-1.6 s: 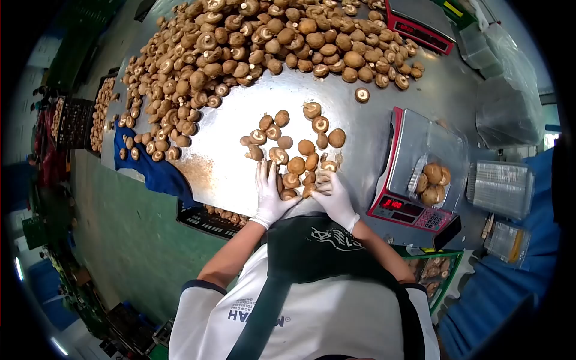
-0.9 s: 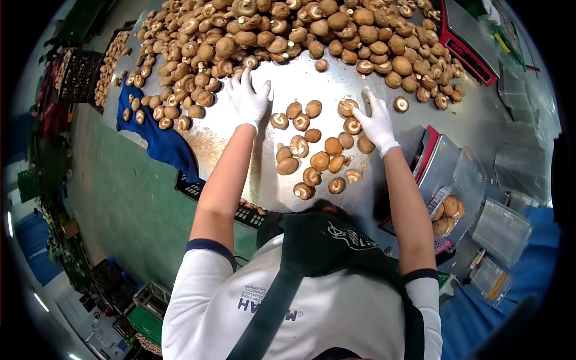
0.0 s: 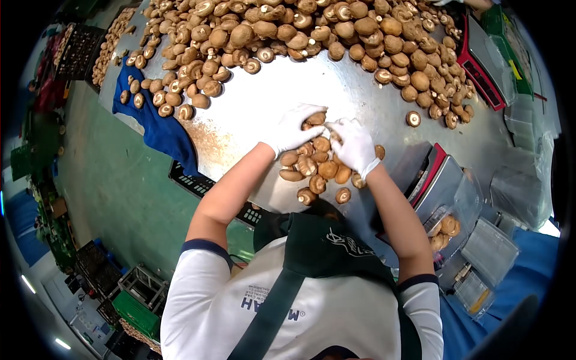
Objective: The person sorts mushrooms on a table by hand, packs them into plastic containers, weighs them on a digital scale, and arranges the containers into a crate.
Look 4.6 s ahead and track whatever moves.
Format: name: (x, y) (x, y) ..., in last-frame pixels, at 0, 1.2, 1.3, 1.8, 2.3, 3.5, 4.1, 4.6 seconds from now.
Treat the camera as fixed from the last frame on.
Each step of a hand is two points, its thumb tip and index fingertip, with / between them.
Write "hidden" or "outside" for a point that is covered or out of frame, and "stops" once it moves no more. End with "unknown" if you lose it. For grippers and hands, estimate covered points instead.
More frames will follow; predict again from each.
bunch of small brown mushrooms: (317, 153) (248, 205) (244, 200) (295, 193) (291, 188) (244, 210) (229, 197) (229, 197)
left hand: (324, 130)/(325, 110) (232, 202)/(217, 181) (227, 210)/(198, 193) (285, 217)/(258, 186) (280, 216)/(271, 190) (218, 170)/(233, 164) (230, 209)/(238, 205) (222, 213)/(235, 211)
right hand: (334, 138)/(328, 126) (253, 205)/(257, 174) (291, 189)/(300, 157) (324, 221)/(354, 183) (320, 194)/(324, 152) (264, 198)/(262, 183) (261, 161)/(260, 146) (307, 171)/(317, 149)

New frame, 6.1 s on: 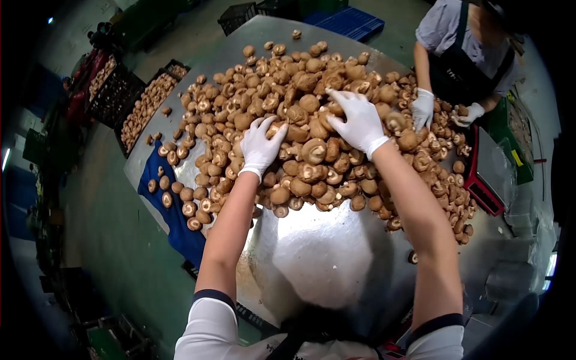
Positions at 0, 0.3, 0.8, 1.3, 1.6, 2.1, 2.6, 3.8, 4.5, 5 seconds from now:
heap of brown mushrooms: (312, 139) (327, 162) (363, 219) (347, 245) stops
handful of brown mushrooms: hidden hidden hidden hidden (374, 330) (371, 336) (372, 329) (341, 323) (323, 323) (336, 326)
left hand: (285, 128)/(272, 118) (302, 148)/(286, 137) (363, 222)/(356, 193) (263, 261)/(247, 245) (318, 285)/(310, 263) (305, 343)/(304, 325) (344, 342)/(354, 329) (331, 309)/(348, 307) (325, 315)/(332, 306) (337, 315)/(346, 312)
right hand: (330, 115)/(331, 90) (348, 137)/(352, 121) (372, 210)/(376, 190) (416, 283)/(430, 269) (375, 332)/(381, 324) (357, 344)/(367, 333) (363, 334)/(378, 317) (363, 314)/(357, 304) (355, 284)/(362, 270) (358, 323)/(362, 306)

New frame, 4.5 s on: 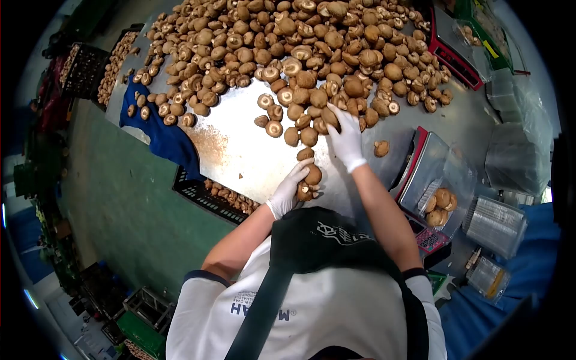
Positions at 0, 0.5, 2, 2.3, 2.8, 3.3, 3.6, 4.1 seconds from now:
handful of brown mushrooms: (309, 183) (321, 180) (310, 194) (292, 195) (286, 193) (289, 185) (391, 203) (451, 211)
brown shiitake mushroom: hidden hidden hidden hidden (286, 133) (313, 145) (442, 207) (474, 221)
left hand: (307, 168)/(314, 162) (319, 162)/(330, 164) (310, 174)/(320, 181) (289, 176)/(299, 182) (276, 172)/(293, 178) (295, 178)/(302, 177) (395, 224)/(402, 206) (458, 228)/(478, 203)
right hand: (330, 125)/(330, 105) (346, 171)/(346, 153) (307, 139)/(303, 120) (329, 151)/(330, 139) (322, 134)/(311, 123) (304, 153)/(314, 144) (431, 210)/(438, 192) (463, 222)/(478, 216)

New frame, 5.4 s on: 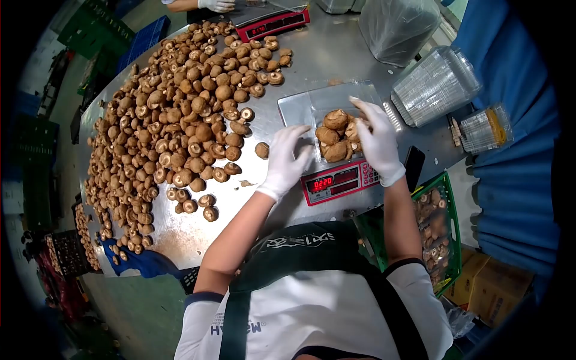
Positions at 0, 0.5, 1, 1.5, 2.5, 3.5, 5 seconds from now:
brown shiitake mushroom: (304, 148) (280, 141) (253, 206) (280, 178) stops
left hand: (309, 148)/(306, 128) (270, 142)/(283, 133) (252, 203)/(253, 195) (273, 193)/(261, 171) (318, 112)/(313, 93) (248, 140)/(245, 133) (306, 225)/(302, 208)
right hand: (359, 121)/(356, 98) (327, 157)/(335, 135) (286, 229)/(279, 218) (340, 141)/(339, 117) (422, 134)/(413, 120) (411, 191)/(412, 182) (476, 206)/(479, 205)

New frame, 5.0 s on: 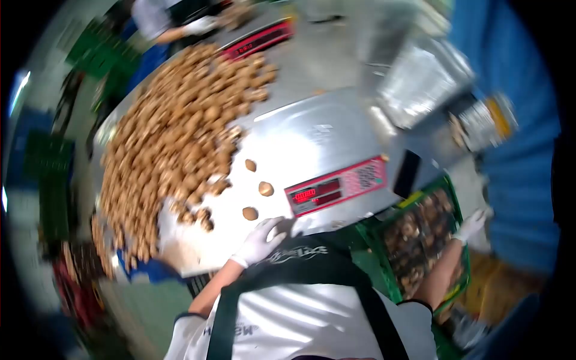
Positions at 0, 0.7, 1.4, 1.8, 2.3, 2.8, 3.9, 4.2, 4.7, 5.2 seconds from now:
brown shiitake mushroom: (265, 189) (265, 189) (296, 146) (312, 156) stops
handful of brown mushrooms: hidden hidden hidden hidden hidden hidden (180, 200) (188, 219) (206, 221) (205, 221)
left hand: (284, 236)/(282, 219) (258, 220)/(236, 199) (306, 157)/(302, 136) (202, 173)/(194, 160) (199, 220)/(181, 214) (200, 223)/(190, 216) (181, 199)/(174, 196) (179, 218)/(185, 209) (199, 213)/(207, 205) (196, 217)/(204, 203)
right hand: (481, 209)/(485, 207) (480, 54)/(478, 51) (329, 179)/(325, 175) (307, 165)/(297, 152) (194, 205)/(182, 194) (218, 199)/(209, 190) (187, 188)/(182, 182) (194, 179)/(194, 187) (207, 226)/(198, 212) (193, 162)/(183, 152)

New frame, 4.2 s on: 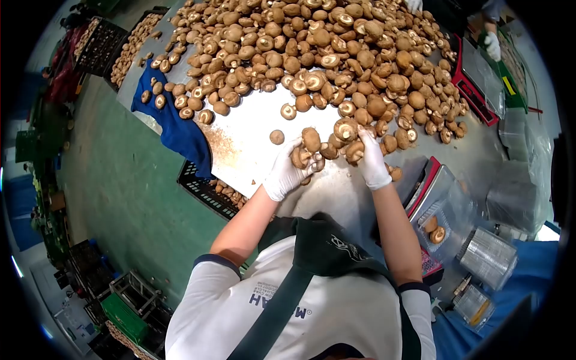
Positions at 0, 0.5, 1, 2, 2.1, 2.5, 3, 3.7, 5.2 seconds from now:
handful of brown mushrooms: (307, 151) (334, 186) (329, 181) (332, 131) (332, 130) (327, 123) (369, 180) (448, 235) (446, 229)
handful of large brown mushrooms: hidden hidden hidden hidden hidden (358, 101) (400, 186) (454, 242) (452, 229)
left hand: (298, 139)/(313, 139) (337, 171)/(341, 164) (330, 171)/(341, 160) (336, 134)/(335, 119) (336, 135)/(334, 119) (330, 129)/(331, 117) (372, 196)/(375, 170) (439, 248)/(465, 229) (337, 156)/(349, 153)
right hand: (358, 130)/(345, 132) (336, 196)/(345, 175) (371, 115)/(373, 94) (361, 164)/(361, 148) (362, 141)/(363, 133) (357, 104)/(362, 92) (408, 181)/(392, 165) (451, 241)/(462, 231) (397, 142)/(405, 134)

